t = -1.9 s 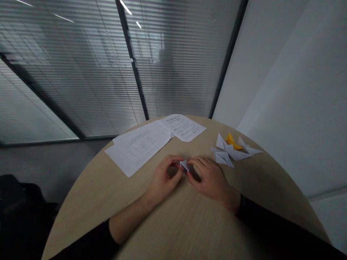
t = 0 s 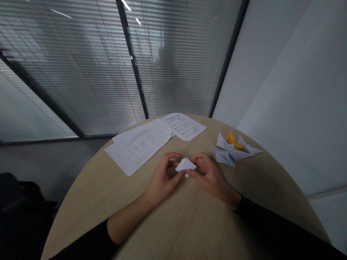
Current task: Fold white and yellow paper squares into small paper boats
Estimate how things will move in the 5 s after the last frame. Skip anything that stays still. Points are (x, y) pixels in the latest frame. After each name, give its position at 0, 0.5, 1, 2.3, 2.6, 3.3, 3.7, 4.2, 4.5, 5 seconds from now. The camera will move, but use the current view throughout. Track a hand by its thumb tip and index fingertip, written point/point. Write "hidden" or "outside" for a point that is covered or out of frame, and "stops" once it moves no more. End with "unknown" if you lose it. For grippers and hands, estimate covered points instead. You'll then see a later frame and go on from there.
left hand: (184, 170)/(182, 158) (186, 170)/(187, 172) (186, 169)/(187, 172) (180, 162)/(182, 164) (174, 159)/(177, 160) (186, 173)/(179, 159) (184, 169)/(182, 161) (188, 173)/(184, 169) (186, 170)/(181, 172) (185, 171)/(179, 177)
right hand: (187, 170)/(192, 161) (186, 173)/(190, 165) (189, 167)/(188, 169) (193, 164)/(195, 166) (196, 160)/(196, 161) (197, 160)/(199, 160) (189, 170)/(192, 160) (190, 167)/(195, 164) stops

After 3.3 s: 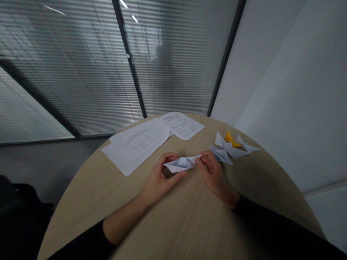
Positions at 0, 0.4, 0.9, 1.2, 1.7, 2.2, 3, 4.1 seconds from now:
small white paper boat: (182, 164) (183, 165) (184, 166) (184, 165) (187, 166) (188, 169) (192, 173) (206, 141)
left hand: (185, 172)/(177, 158) (182, 168)/(180, 161) (186, 173)/(183, 168) (184, 170)/(180, 171) (184, 170)/(178, 177) (185, 171)/(183, 172) (185, 171)/(190, 170) (181, 176)/(183, 168)
right hand: (195, 159)/(198, 159) (188, 169)/(190, 159) (188, 166)/(193, 163) (187, 168)/(191, 164) (189, 167)/(192, 165) (192, 172)/(192, 170) (200, 176)/(196, 174) (219, 149)/(217, 146)

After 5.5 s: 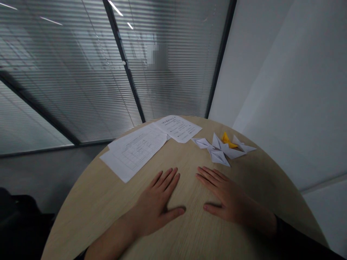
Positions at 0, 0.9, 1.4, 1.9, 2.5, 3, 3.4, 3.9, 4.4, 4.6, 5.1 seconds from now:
white origami paper boat: (219, 157) (219, 157) (219, 157) (219, 157) (214, 155) (212, 154) (207, 154) (187, 167) (186, 170) (186, 171) (183, 175)
right hand: (204, 206)/(194, 177) (203, 206)/(194, 177) (205, 205)/(195, 177) (225, 170)/(227, 162) (220, 165)/(222, 159) (219, 163)/(221, 156) (219, 159)/(217, 157) (196, 164)/(191, 161) (190, 171)/(188, 167) (190, 170)/(189, 168) (187, 175)/(186, 172)

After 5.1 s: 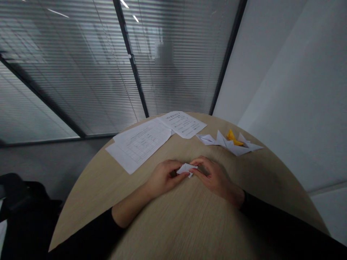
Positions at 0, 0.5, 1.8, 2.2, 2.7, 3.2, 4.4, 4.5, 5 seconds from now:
white origami paper boat: (187, 169) (185, 166) (187, 163) (186, 160) (187, 161) (186, 167) (189, 165) (189, 164) (184, 166)
left hand: (190, 174)/(188, 176) (188, 170)/(188, 170) (181, 170)/(186, 156) (183, 166)/(185, 154) (182, 161)/(186, 163) (183, 165)/(185, 164) (183, 164)/(177, 159) (181, 164)/(176, 160) (184, 170)/(179, 172)
right hand: (191, 169)/(191, 166) (192, 172)/(188, 167) (194, 168)/(190, 169) (195, 164)/(192, 162) (194, 165)/(191, 165) (191, 171)/(189, 158) (195, 166)/(192, 164) (194, 164)/(192, 162) (190, 170)/(190, 171)

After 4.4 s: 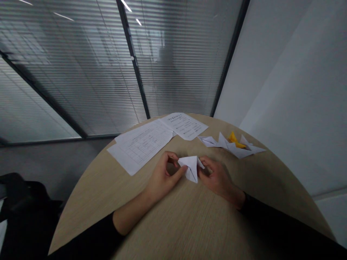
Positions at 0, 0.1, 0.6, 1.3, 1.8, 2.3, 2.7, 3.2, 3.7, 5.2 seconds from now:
white origami paper boat: (190, 167) (191, 166) (186, 168) (189, 161) (189, 163) (189, 168) (188, 167) (187, 172) (187, 172) (185, 162)
left hand: (185, 166)/(178, 160) (183, 166)/(178, 162) (186, 172)/(181, 174) (182, 166)/(180, 160) (182, 163)/(183, 161) (185, 168)/(185, 163) (184, 167)/(185, 165) (185, 170)/(185, 169) (186, 170)/(182, 162) (182, 161)/(179, 161)
right hand: (196, 168)/(194, 167) (196, 166)/(194, 164) (192, 172)/(191, 173) (197, 171)/(194, 162) (196, 167)/(195, 166) (195, 170)/(192, 171) (197, 177)/(191, 174) (192, 174)/(188, 166) (196, 167)/(194, 166) (196, 173)/(191, 164)

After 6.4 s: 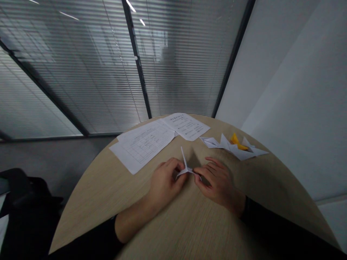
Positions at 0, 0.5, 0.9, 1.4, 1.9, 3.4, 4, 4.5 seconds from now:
white origami paper boat: (186, 166) (185, 162) (190, 157) (190, 159) (188, 161) (188, 166) (190, 169) (192, 179)
left hand: (184, 174)/(184, 172) (180, 168)/(179, 168) (174, 166)/(176, 159) (181, 161)/(180, 158) (179, 158)/(180, 157) (191, 177)/(183, 155) (175, 171)/(170, 169) (184, 170)/(184, 167)
right hand: (197, 172)/(192, 174) (198, 171)/(196, 173) (210, 164)/(201, 159) (208, 161)/(204, 155) (207, 157)/(205, 152) (200, 167)/(201, 166) (202, 154)/(204, 157) (189, 166)/(189, 172)

